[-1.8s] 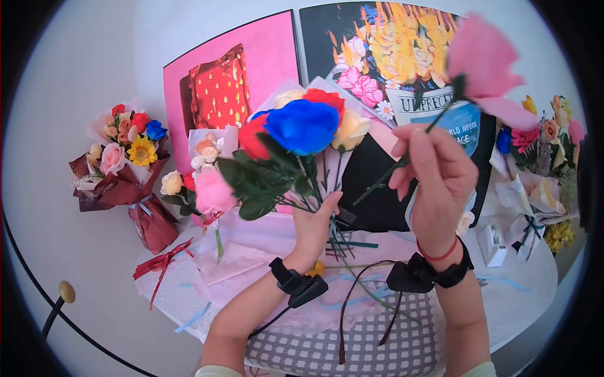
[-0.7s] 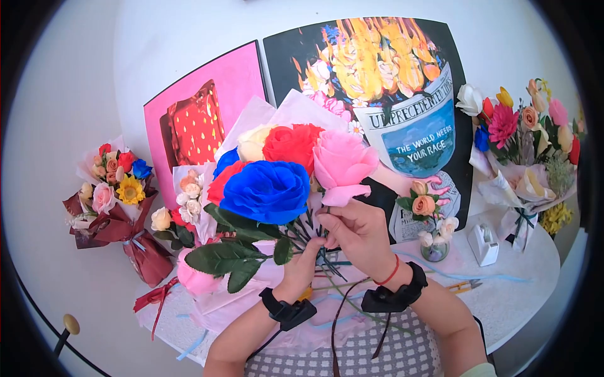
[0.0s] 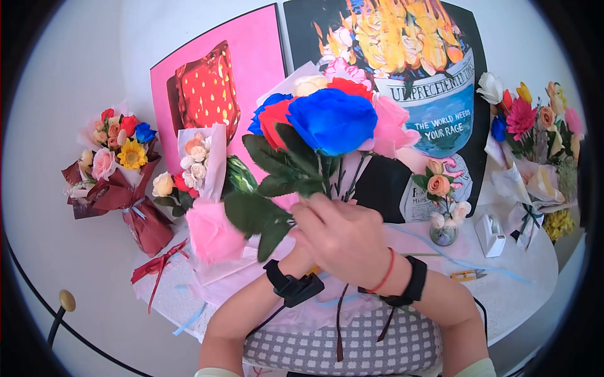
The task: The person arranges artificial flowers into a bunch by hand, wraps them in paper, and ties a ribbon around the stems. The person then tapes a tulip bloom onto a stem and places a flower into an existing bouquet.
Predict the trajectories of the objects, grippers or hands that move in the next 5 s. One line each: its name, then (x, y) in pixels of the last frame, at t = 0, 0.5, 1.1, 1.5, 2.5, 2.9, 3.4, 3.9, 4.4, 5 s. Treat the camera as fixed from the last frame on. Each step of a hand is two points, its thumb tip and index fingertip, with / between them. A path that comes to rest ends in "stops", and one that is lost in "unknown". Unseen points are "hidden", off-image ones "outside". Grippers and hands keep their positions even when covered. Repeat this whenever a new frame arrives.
bunch of artificial roses with pale pink paper: (316, 137) (313, 129) (317, 137) (315, 131) (315, 127) (304, 132) (304, 152) (324, 179) (341, 205) (340, 204)
pink artificial rose with a drooping petal: (391, 126) (374, 118) (391, 132) (375, 120) (374, 115) (367, 111) (415, 144) (418, 205) (416, 247) (431, 245)
left hand: (337, 215)/(332, 192) (297, 200)/(326, 186) (347, 206)/(339, 193) (336, 197)/(314, 171) (312, 197)/(317, 182) (337, 206)/(331, 190) (300, 204)/(310, 193) unknown
right hand: (300, 235)/(308, 217) (301, 196)/(302, 181) (300, 226)/(298, 203) (322, 196)/(325, 175) (316, 192)/(320, 190) (314, 209)/(322, 202) (318, 226)/(323, 219) (387, 166)/(390, 157) (439, 120)/(416, 105) (453, 118)/(446, 94)

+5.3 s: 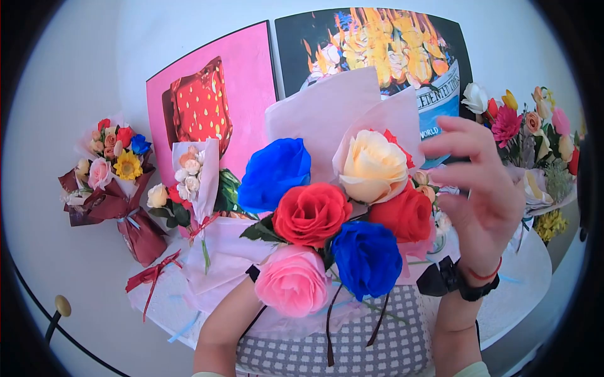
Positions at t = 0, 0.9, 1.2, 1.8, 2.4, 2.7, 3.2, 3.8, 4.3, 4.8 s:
bunch of artificial roses with pale pink paper: (338, 212) (336, 222) (334, 204) (334, 196) (303, 188) (304, 191) (309, 173) (287, 162) (291, 163) (255, 170)
pink artificial rose with a drooping petal: (420, 247) hidden hidden (404, 229) (381, 202) (387, 197) (386, 180) (365, 167) (358, 163) (331, 213)
left hand: (300, 230)/(303, 225) (309, 231)/(311, 226) (311, 229)/(313, 224) (317, 229)/(320, 224) (310, 211)/(313, 206) (307, 211)/(311, 206) (318, 216)/(324, 217) (309, 203)/(315, 212) (315, 210)/(319, 208) (288, 221)/(289, 204)
right hand: (442, 187)/(437, 152) (338, 171)/(324, 166) (358, 143)/(353, 140) (366, 132)/(366, 130) (357, 251)/(358, 231) (298, 240)/(299, 212) (318, 208)/(312, 200) (324, 212)/(326, 200) (336, 206)/(333, 194) (329, 224)/(333, 216)

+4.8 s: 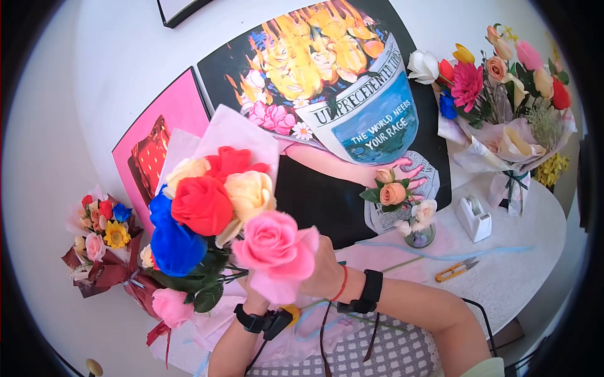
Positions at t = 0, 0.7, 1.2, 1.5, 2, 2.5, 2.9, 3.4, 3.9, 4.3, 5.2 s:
bunch of artificial roses with pale pink paper: (215, 217) (228, 230) (235, 218) (251, 202) (250, 199) (256, 193) (248, 200) (248, 201) (231, 207) (230, 200) (199, 205)
pink artificial rose with a drooping petal: (276, 250) (302, 213) (318, 187) (324, 162) (309, 164) (336, 154) (328, 166) (331, 171) (292, 176) (310, 186) (203, 175)
left hand: (258, 257)/(258, 239) (271, 259)/(260, 244) (274, 253)/(262, 235) (282, 244)/(295, 246) (288, 244)/(290, 241) (304, 256)/(297, 243) (291, 254)/(278, 239) (292, 258)/(279, 240) (271, 245)/(281, 252) (269, 245)/(275, 242) (248, 241)/(247, 233)
right hand: (278, 260)/(277, 253) (270, 248)/(276, 232) (282, 228)/(283, 224) (290, 205)/(295, 210) (282, 208)/(289, 210) (257, 270)/(253, 261) (265, 258)/(269, 252) (263, 262)/(271, 259) (272, 237)/(273, 228) (282, 249)/(278, 232) (256, 271)/(261, 222)

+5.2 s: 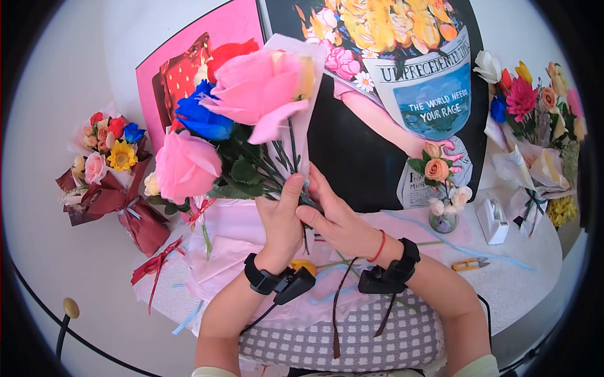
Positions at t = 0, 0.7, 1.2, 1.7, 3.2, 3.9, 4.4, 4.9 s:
bunch of artificial roses with pale pink paper: (247, 123) (253, 110) (265, 113) (242, 129) (303, 110) (296, 165) (313, 199) (327, 153)
pink artificial rose with a drooping petal: (262, 90) (278, 52) (296, 54) (272, 80) (361, 76) (367, 155) (391, 236) (421, 158)
left hand: (301, 175)/(297, 167) (295, 177)/(297, 157) (277, 159)/(287, 155) (294, 172)/(271, 158) (259, 165)/(237, 158) (154, 153)/(201, 117) (199, 147)/(210, 136) (213, 145)/(218, 149)
right hand: (296, 214)/(311, 159) (313, 190)/(313, 191) (321, 181)/(320, 186) (298, 218)/(310, 198) (330, 196)/(323, 179) (336, 206)/(332, 187) (349, 205)/(346, 191) (338, 193)/(331, 182)

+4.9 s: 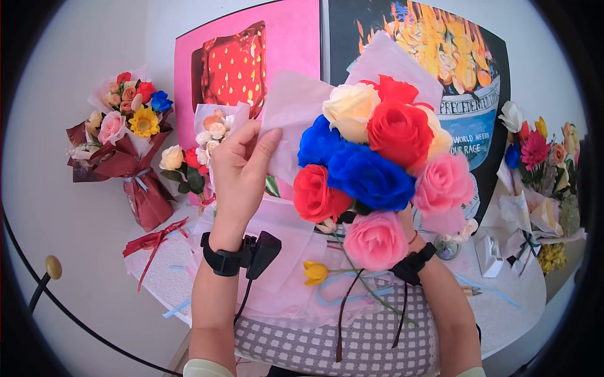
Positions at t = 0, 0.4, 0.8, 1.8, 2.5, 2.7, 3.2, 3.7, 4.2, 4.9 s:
bunch of artificial roses with pale pink paper: (370, 165) (366, 165) (377, 142) (361, 153) (358, 162) (348, 167) (327, 153) hidden hidden hidden
pink artificial rose with a drooping petal: (444, 187) (437, 185) (451, 156) (433, 164) (430, 181) (417, 179) (395, 185) hidden hidden hidden
left hand: (276, 132)/(277, 137) (268, 125)/(272, 127) (288, 150)/(312, 136) (333, 208)/(343, 195) (349, 222)/(355, 205) (348, 218)/(354, 207) unknown
right hand: (363, 205)/(357, 193) (370, 214)/(365, 201) (380, 204)/(383, 183) (364, 211)/(362, 199) (355, 229)/(348, 211) (348, 227)/(345, 214) (368, 207)/(372, 185) (432, 205)/(435, 176) (439, 196)/(440, 193) (468, 176)/(468, 165)

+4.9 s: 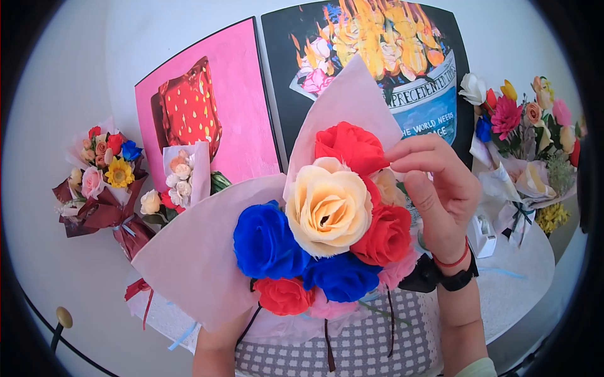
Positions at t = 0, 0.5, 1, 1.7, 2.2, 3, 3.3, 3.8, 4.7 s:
pink artificial rose with a drooping petal: hidden hidden hidden hidden hidden (340, 243) (354, 215) (358, 207) (363, 194)
right hand: (401, 179)/(399, 166) (392, 229)/(391, 204) (398, 187)/(401, 159) (406, 198)/(391, 186) (410, 192)/(404, 180) (358, 249)/(356, 234) (367, 225)/(369, 207) (361, 231)/(357, 217) (370, 236)/(378, 205)

